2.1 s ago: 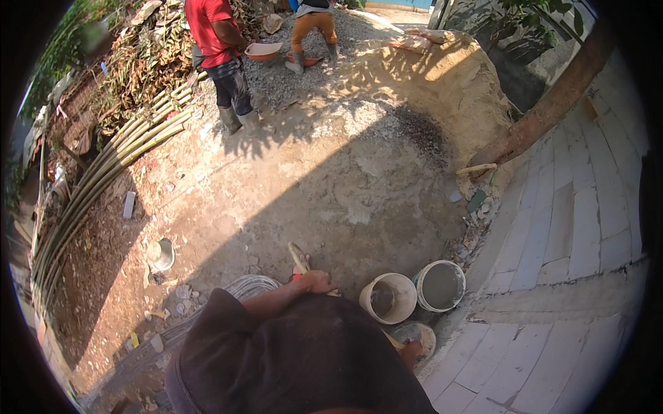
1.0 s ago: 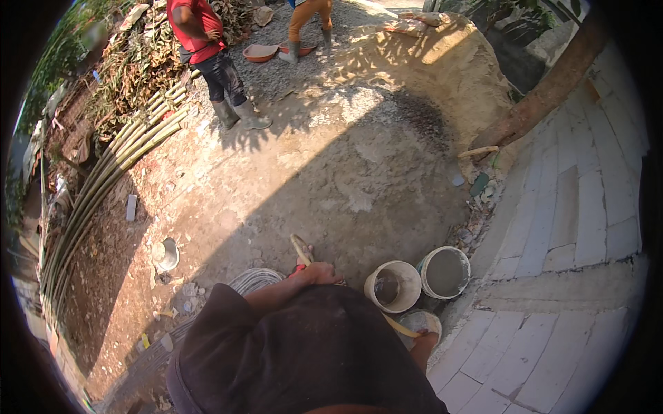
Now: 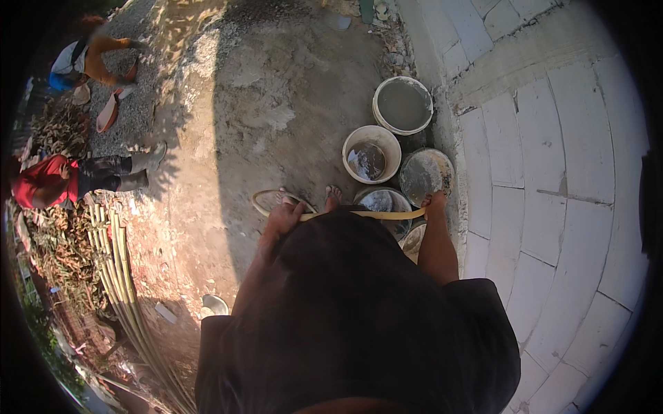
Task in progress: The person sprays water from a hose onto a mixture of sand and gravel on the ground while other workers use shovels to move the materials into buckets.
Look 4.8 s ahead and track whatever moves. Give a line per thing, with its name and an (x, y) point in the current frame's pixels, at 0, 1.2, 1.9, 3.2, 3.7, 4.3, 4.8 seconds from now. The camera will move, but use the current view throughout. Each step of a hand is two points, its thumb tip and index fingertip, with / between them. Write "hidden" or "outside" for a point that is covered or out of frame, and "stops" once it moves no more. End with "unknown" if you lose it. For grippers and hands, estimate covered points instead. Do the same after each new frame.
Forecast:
yellow garden hose: (363, 214) (323, 206) (323, 201) (368, 211) (363, 217) (326, 211) (325, 208)

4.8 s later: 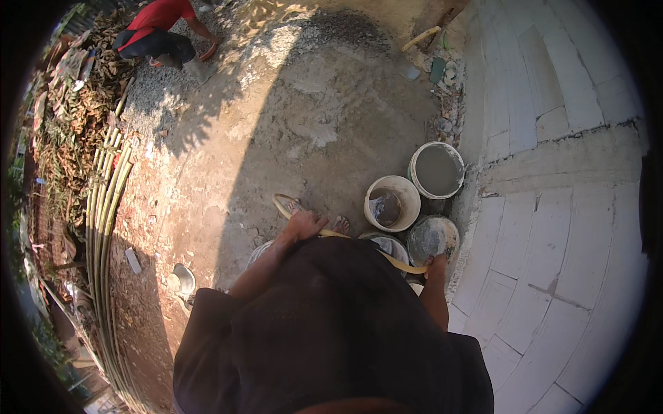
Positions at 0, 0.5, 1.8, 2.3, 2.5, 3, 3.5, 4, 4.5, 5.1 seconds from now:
yellow garden hose: (336, 235) (364, 254) (337, 234) stops

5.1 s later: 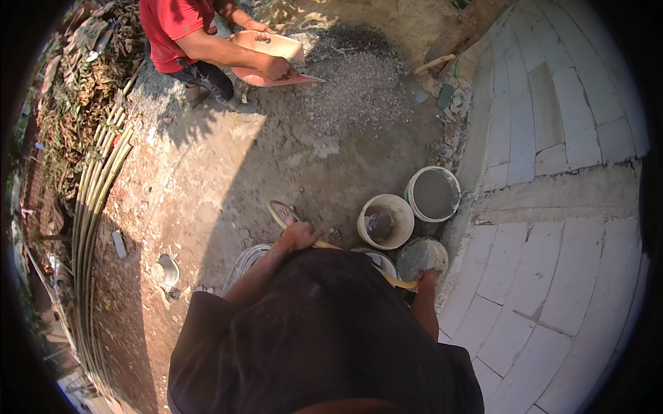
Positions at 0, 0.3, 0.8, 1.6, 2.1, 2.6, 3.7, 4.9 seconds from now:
yellow garden hose: (329, 245) (330, 245) (360, 249) (354, 246) (337, 221) (331, 204) (365, 208) (359, 180)
left hand: (322, 231)/(311, 237) (321, 231)/(310, 236) (306, 236)/(300, 240) (306, 230)/(298, 238) (290, 209)/(284, 218) (287, 198)/(282, 212) (311, 201)/(306, 213) (315, 201)/(313, 200)
right hand: (432, 270)/(424, 271) (436, 256)/(427, 260) (425, 164)/(416, 179) (423, 152)/(417, 168) (413, 129)/(406, 143) (417, 111)/(406, 123) (417, 131)/(413, 144) (396, 70)/(391, 84)

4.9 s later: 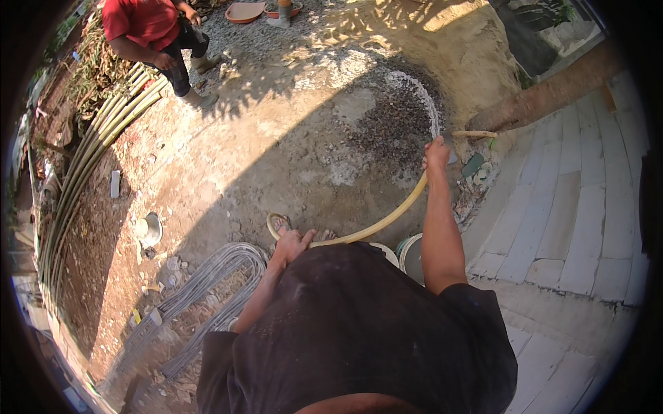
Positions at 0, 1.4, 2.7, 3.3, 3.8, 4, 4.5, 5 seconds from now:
yellow garden hose: (360, 235) (360, 234) (366, 232) (367, 235) (369, 234) (365, 233) (346, 234) (325, 245)
left hand: (312, 238)/(311, 234) (313, 239)/(296, 228) (311, 231)/(310, 231) (312, 231)/(309, 234) (313, 226)/(300, 238) (308, 228)/(297, 236) (288, 216)/(280, 228) (265, 211)/(261, 219)
right hand: (439, 139)/(428, 150) (423, 125)/(412, 136) (431, 134)/(423, 147) (446, 150)/(436, 160) (447, 154)/(435, 162) (435, 146)/(425, 157) (431, 160)/(420, 170) (416, 203)/(402, 209)

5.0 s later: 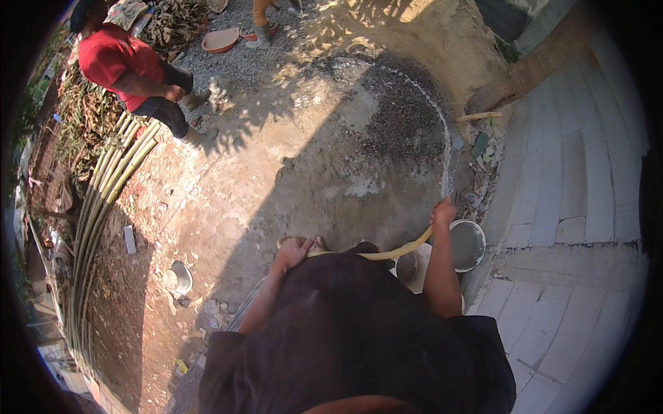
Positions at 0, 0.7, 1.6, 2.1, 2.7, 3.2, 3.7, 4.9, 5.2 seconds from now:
yellow garden hose: (373, 257) (369, 277) (371, 273) (369, 274) (350, 272) (368, 224) (363, 198) stops
left hand: (313, 240)/(309, 248) (326, 245)/(316, 252) (353, 265)/(349, 265) (353, 271)/(354, 268) (377, 277)/(359, 277) (438, 295)/(443, 283) (316, 257)/(310, 247) (250, 254)/(252, 255) (209, 213)/(214, 217)
right hand: (450, 196)/(438, 205) (460, 225)/(446, 234) (486, 227)/(475, 234) (493, 225)/(481, 230) (428, 303)/(420, 303) (397, 376)/(392, 375) (428, 311)/(427, 309) (323, 159)/(327, 160) (266, 139)/(270, 140)

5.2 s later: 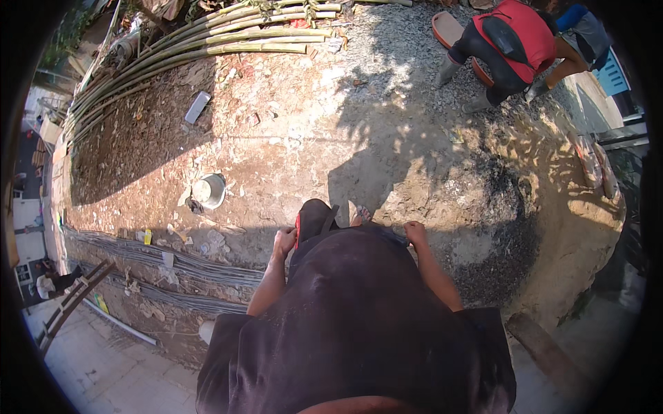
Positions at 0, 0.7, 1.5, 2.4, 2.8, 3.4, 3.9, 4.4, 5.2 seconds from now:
left hand: (296, 231)/(296, 232) (252, 136)/(254, 144) (260, 62)/(261, 69) (309, 21)/(306, 25) (336, 11)/(333, 16) (361, 10)/(356, 15) outside (372, 1)/(371, 1) (436, 3)/(434, 6)
right hand: (404, 224)/(405, 224) (378, 163)/(379, 165) (368, 52)/(368, 54) (358, 64)/(357, 67) (413, 59)/(411, 61) (398, 68)/(396, 71) (450, 16)/(449, 20) (446, 38)/(444, 40) (509, 37)/(507, 40)

